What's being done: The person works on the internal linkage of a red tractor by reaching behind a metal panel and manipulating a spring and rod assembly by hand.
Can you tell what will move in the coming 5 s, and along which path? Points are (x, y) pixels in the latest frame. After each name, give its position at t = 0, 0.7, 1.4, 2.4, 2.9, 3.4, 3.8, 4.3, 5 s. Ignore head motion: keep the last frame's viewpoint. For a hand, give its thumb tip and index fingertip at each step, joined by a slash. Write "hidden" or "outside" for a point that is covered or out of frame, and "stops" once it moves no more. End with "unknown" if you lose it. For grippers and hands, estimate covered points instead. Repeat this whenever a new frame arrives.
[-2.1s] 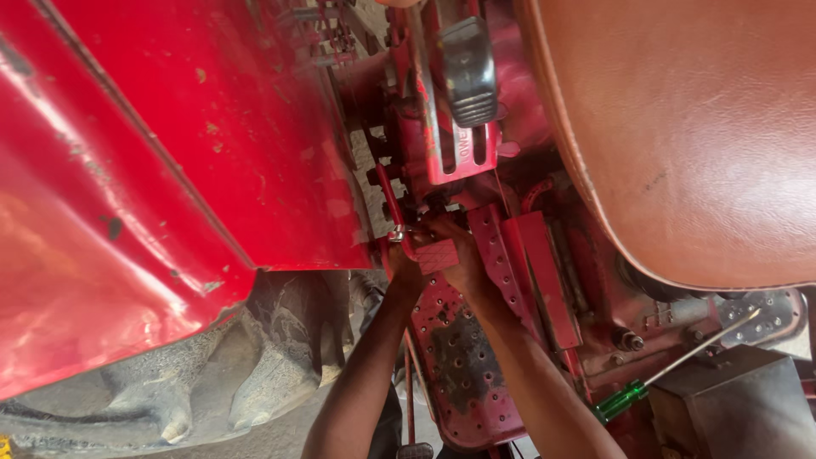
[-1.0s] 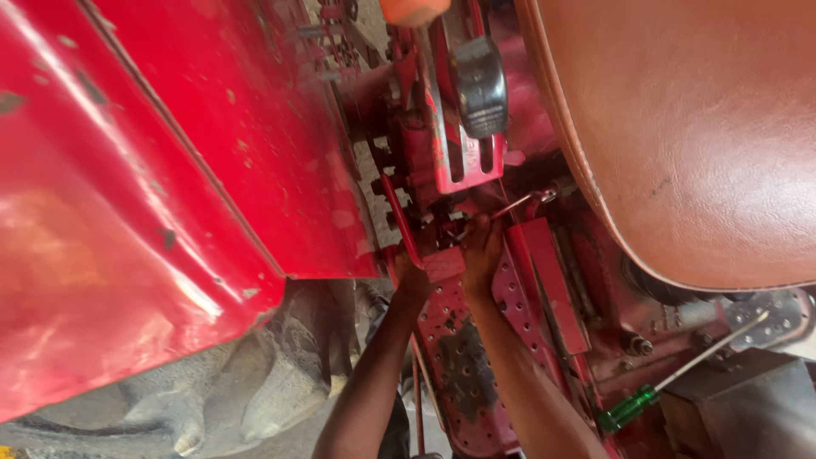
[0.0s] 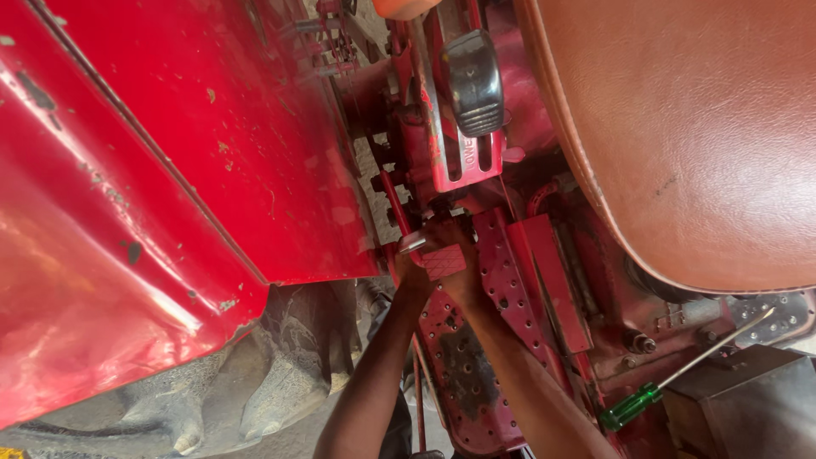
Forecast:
silver double-ended ring wrench: (421, 241) (457, 216) (509, 209) (412, 240) (482, 216) (506, 210) (411, 247) (504, 217) (437, 225)
left hand: (408, 237)/(421, 230) (416, 237)/(429, 229) (402, 238)/(429, 231) (412, 241)/(426, 232) (410, 240)/(428, 232) (423, 236)/(429, 225) (406, 239)/(419, 235) (418, 264)/(423, 233) (418, 263)/(410, 246)
right hand: (459, 238)/(445, 225) (458, 238)/(451, 218) (491, 214)/(477, 218) (445, 234)/(436, 233) (473, 230)/(463, 229) (487, 218)/(474, 223) (450, 251)/(437, 251) (484, 226)/(474, 220) (450, 236)/(440, 235)

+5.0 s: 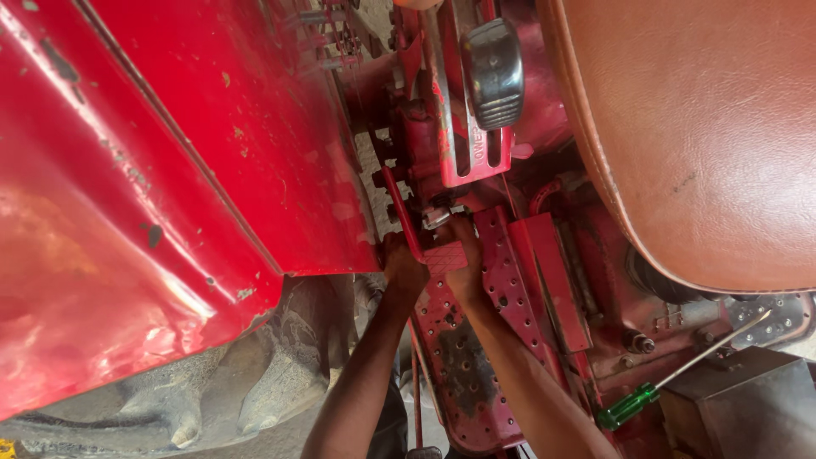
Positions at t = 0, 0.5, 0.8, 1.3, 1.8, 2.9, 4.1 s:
silver double-ended ring wrench: (440, 221) (505, 208) (462, 217) (501, 204) (452, 209) (410, 237) (477, 194)
left hand: (418, 259)/(412, 240) (420, 261)/(424, 243) (420, 261)/(423, 244) (425, 252)/(418, 244) (420, 256)/(420, 247) (426, 249)/(422, 245) (416, 234)/(411, 236)
right hand: (452, 232)/(442, 231) (487, 211)/(479, 212) (457, 235)/(450, 228) (476, 218)/(470, 213) (462, 224)/(457, 211) (458, 230)/(445, 224) (439, 219)/(447, 218)

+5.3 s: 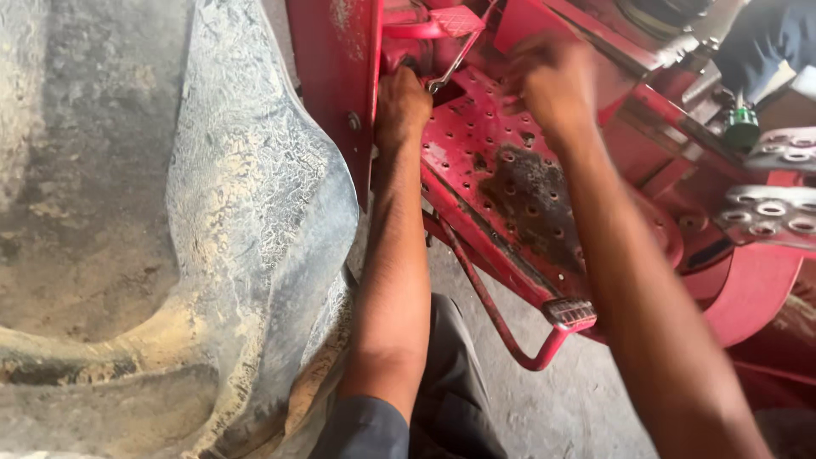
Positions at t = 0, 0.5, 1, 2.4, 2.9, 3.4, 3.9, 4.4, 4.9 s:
silver double-ended ring wrench: (469, 43) (525, 107) (505, 86) (476, 96) (478, 86) (512, 91) (465, 106) (532, 87) (476, 97)
left hand: (419, 87)/(411, 86) (472, 161)/(449, 153) (459, 170)/(457, 163) (455, 209)/(465, 215) (455, 180)/(444, 140) (452, 162)/(431, 127) (454, 162)/(438, 128) (454, 164)/(441, 131) (457, 164)/(447, 133)
right hand: (524, 67)/(512, 62) (499, 123)/(486, 121) (491, 127)/(478, 119) (470, 128)/(482, 130) (488, 125)/(486, 118) (503, 109)/(508, 96) (466, 134)/(472, 127) (514, 106)/(511, 105) (474, 132)/(481, 124)

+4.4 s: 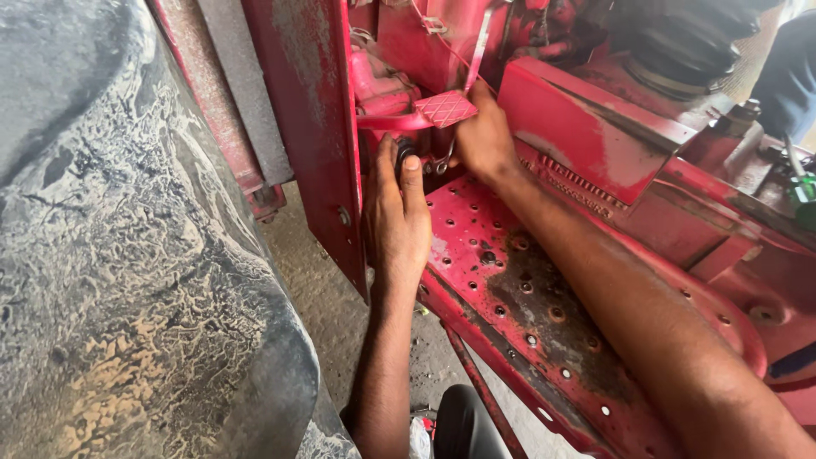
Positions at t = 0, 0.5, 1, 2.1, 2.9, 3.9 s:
silver double-ended ring wrench: (471, 82) (415, 98) (448, 75) (426, 84) (481, 79) (636, 148)
left hand: (408, 158)/(385, 132) (411, 157)/(393, 133) (415, 157)/(400, 135) (418, 155)/(409, 139) (416, 153)/(409, 141) (555, 227)/(547, 215)
right hand: (457, 104)/(454, 106) (423, 134)/(428, 127) (442, 111)/(440, 105) (423, 127)/(433, 131) (458, 107)/(446, 121) (604, 189)/(594, 176)

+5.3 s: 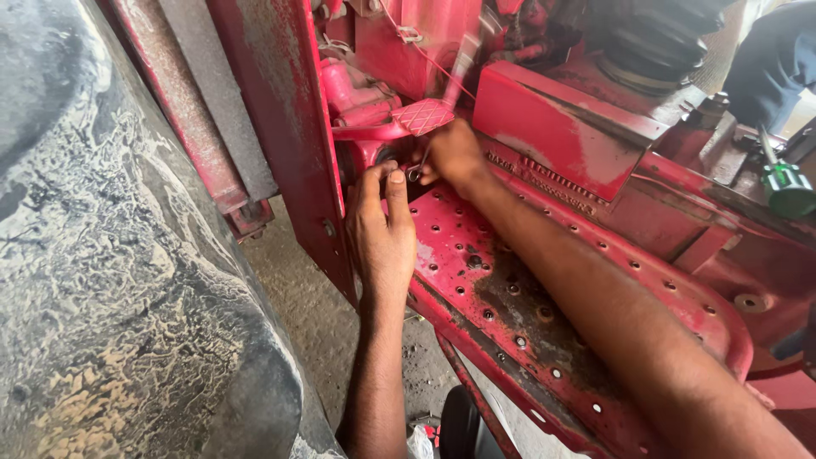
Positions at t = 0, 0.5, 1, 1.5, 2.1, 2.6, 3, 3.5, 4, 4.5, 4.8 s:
silver double-ended ring wrench: (450, 97) (402, 85) (415, 82) (371, 80) (448, 87) (365, 105) (447, 75) (398, 83) (408, 74) (455, 89) (419, 82)
left hand: (396, 173)/(392, 167) (394, 173)/(391, 167) (391, 171)/(392, 173) (382, 164)/(383, 179) (375, 179)/(335, 129) (380, 183)/(348, 128) (378, 184)/(344, 129) (383, 183)/(352, 130) stops
right hand: (424, 139)/(412, 140) (408, 133)/(410, 136) (405, 141)/(396, 144) (389, 135)/(392, 131) (428, 105)/(421, 107) (386, 143)/(392, 134) (438, 111)/(435, 105) (402, 132)/(408, 125) (405, 122)/(403, 118) (439, 110)/(432, 107) (411, 125)/(413, 126)

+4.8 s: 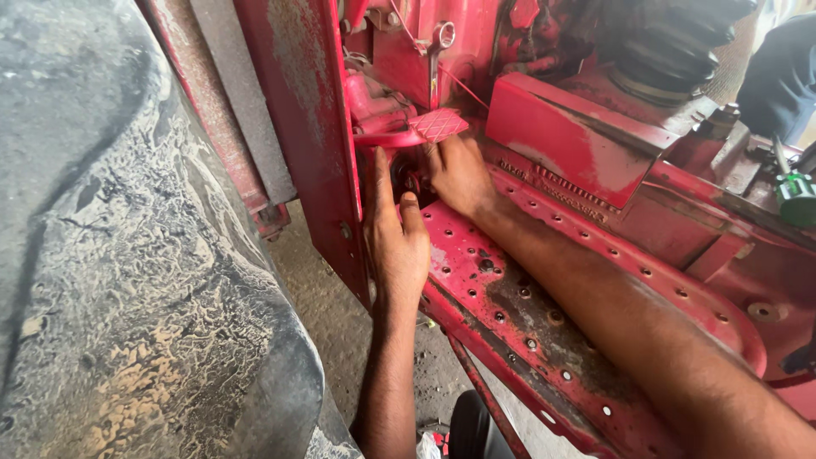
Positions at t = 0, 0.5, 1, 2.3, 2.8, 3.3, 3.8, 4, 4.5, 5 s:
silver double-ended ring wrench: (435, 98) (469, 89) (418, 95) (469, 108) (394, 114) (464, 106) (422, 88) (389, 120) (463, 107) (396, 126)
right hand: (427, 139)/(428, 140) (454, 118)/(455, 113) (418, 139)/(419, 135) (448, 122)/(438, 132) (406, 150)/(410, 145) (442, 121)/(435, 126) (421, 135)/(414, 123) (402, 156)/(407, 147) (445, 124)/(435, 129) (410, 151)/(415, 146)

